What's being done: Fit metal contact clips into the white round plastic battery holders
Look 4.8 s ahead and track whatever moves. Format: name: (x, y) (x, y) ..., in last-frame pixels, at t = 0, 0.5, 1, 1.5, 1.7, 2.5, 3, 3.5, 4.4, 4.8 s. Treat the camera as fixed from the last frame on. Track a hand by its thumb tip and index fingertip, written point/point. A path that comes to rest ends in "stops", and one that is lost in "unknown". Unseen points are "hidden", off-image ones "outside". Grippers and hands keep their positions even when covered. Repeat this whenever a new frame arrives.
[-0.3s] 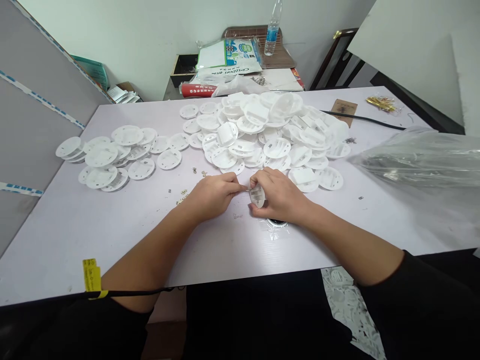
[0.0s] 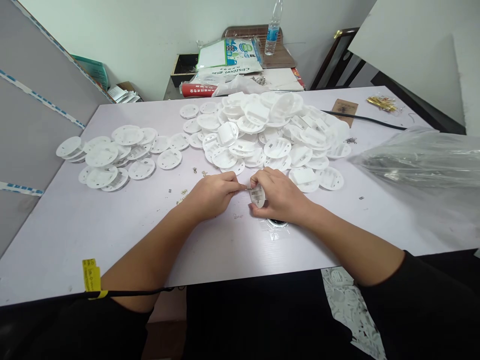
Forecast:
white round plastic battery holder: (257, 194) (257, 194) (257, 194) (257, 195) (257, 195) (257, 195) (265, 184) (260, 179) stops
thin dark metal pick tool: hidden hidden hidden hidden hidden hidden (241, 185) (230, 183) (227, 185) (178, 166)
left hand: (236, 190)/(247, 190) (236, 189)/(247, 190) (233, 188)/(248, 187) (236, 191)/(250, 191) (234, 192)/(249, 191) (235, 195)/(246, 199) (244, 192)/(255, 182) (249, 190)/(246, 186) (245, 187)/(243, 184) (194, 170)/(194, 169)
right hand: (253, 203)/(253, 189) (254, 203)/(254, 189) (253, 202)/(253, 189) (253, 203)/(253, 190) (252, 202)/(254, 191) (253, 202)/(255, 190) (252, 200)/(265, 176) (264, 184)/(252, 187) (268, 180)/(251, 202) (261, 193)/(252, 173)

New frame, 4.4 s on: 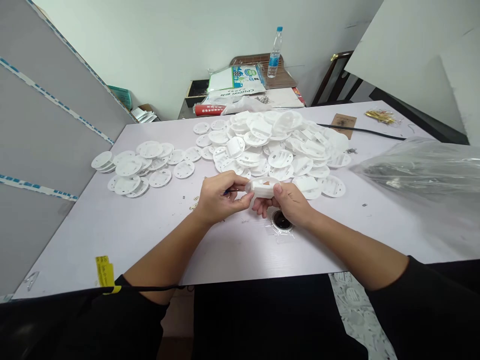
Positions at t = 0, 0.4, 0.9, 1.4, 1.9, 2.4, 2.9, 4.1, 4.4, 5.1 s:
thin dark metal pick tool: (235, 190) (193, 174) (206, 189) (206, 190) (207, 189) (205, 189) (208, 188) stops
left hand: (252, 192)/(249, 189) (207, 178)/(206, 178) (205, 197)/(209, 198) (203, 197)/(206, 198) (200, 197)/(203, 200) (205, 195)/(206, 197) stops
right hand: (271, 185)/(257, 206) (266, 198)/(257, 180) stops

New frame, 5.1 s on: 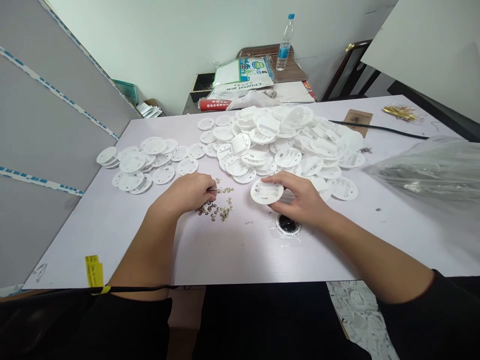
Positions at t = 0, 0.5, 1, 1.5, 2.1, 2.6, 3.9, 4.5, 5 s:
white round plastic battery holder: (266, 190) (266, 192) (265, 192) (263, 195) (264, 193) (261, 198) (269, 193) (275, 195) (273, 201)
thin dark metal pick tool: (212, 190) (207, 189) (218, 180) (238, 186) (238, 189) (240, 195) (242, 190) (245, 185) (246, 188)
left hand: (210, 197)/(209, 199) (211, 196)/(210, 197) (229, 185)/(227, 186) (253, 190)/(247, 191) (251, 191)/(244, 196) (252, 197)/(245, 203) (258, 198)/(251, 194) (259, 203)/(248, 194) (261, 208)/(250, 202)
right hand: (271, 202)/(262, 184) (270, 202)/(261, 184) (270, 203)/(261, 185) (266, 206)/(258, 186) (266, 202)/(260, 186) (265, 205)/(256, 189) (271, 204)/(266, 189) (271, 209)/(273, 188) (270, 214)/(272, 195)

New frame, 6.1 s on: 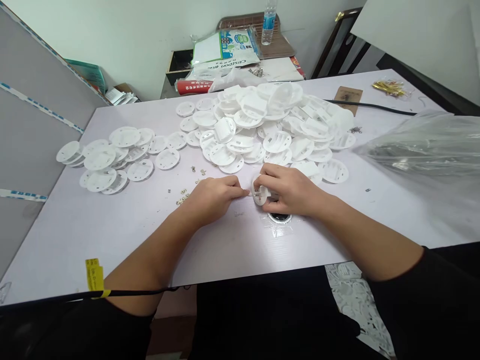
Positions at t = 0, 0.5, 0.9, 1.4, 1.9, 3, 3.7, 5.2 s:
white round plastic battery holder: (260, 191) (261, 193) (260, 193) (261, 192) (256, 179) (260, 195) (257, 189) hidden
left hand: (234, 193)/(248, 196) (233, 195)/(248, 197) (231, 197)/(242, 200) (232, 197)/(247, 199) (250, 188)/(248, 183) (259, 198)/(250, 198) (248, 191)/(242, 190) (185, 149)/(180, 144)
right hand: (266, 197)/(259, 191) (266, 199)/(263, 193) (264, 201)/(264, 195) (265, 200)/(263, 194) (257, 179)/(260, 186) (258, 184)/(252, 183) (253, 199)/(244, 175) (264, 184)/(258, 179)

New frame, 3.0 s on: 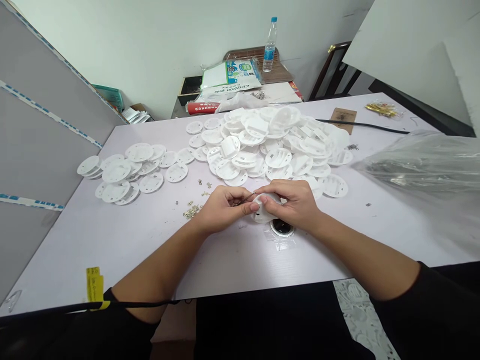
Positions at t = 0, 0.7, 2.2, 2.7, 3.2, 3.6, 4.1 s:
white round plastic battery holder: (264, 208) (260, 202) hidden hidden (156, 164) stops
white round plastic battery holder: hidden hidden (275, 200) (278, 200) (277, 196) (261, 203) (262, 208)
thin dark metal pick tool: (241, 200) hidden hidden hidden (194, 178) (200, 177) (191, 188)
left hand: (263, 211)/(254, 210) (252, 204)/(246, 203) (193, 164)/(189, 158) (188, 163)/(187, 161) (196, 184)/(201, 181) (202, 180)/(208, 179) (201, 198)/(202, 196)
right hand: (261, 198)/(256, 196) (257, 212)/(249, 189) (268, 197)/(261, 192) (271, 196)/(265, 191) (282, 219)/(276, 202) (281, 212)/(268, 210) (269, 220)/(271, 214)

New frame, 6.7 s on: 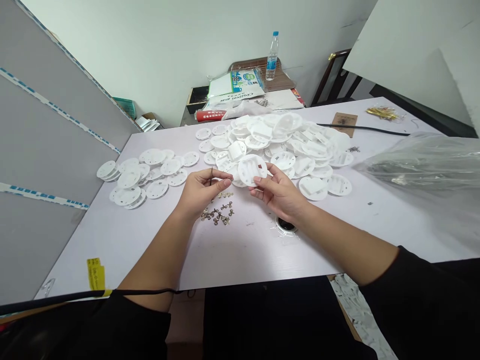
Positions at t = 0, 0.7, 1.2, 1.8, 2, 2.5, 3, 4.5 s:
white round plastic battery holder: (252, 171) (251, 187) (247, 191) (250, 191) (249, 191) (250, 192) (253, 194) (253, 203)
thin dark metal pick tool: (212, 176) (220, 179) (223, 181) (228, 182) (228, 184) (226, 188) (231, 191) hidden
left hand: (233, 182)/(231, 178) (238, 184)/(233, 185) (240, 187)/(232, 190) (241, 186)/(235, 186) (241, 185)/(232, 187) (241, 190)/(237, 184) (239, 189)/(239, 187) (231, 205)/(238, 206)
right hand: (253, 177)/(257, 167) (248, 186)/(249, 181) (246, 193)/(244, 187) (248, 191)/(245, 187) (247, 191)/(243, 187) (246, 189)/(242, 186) (242, 210)/(244, 182) (251, 211)/(250, 198)

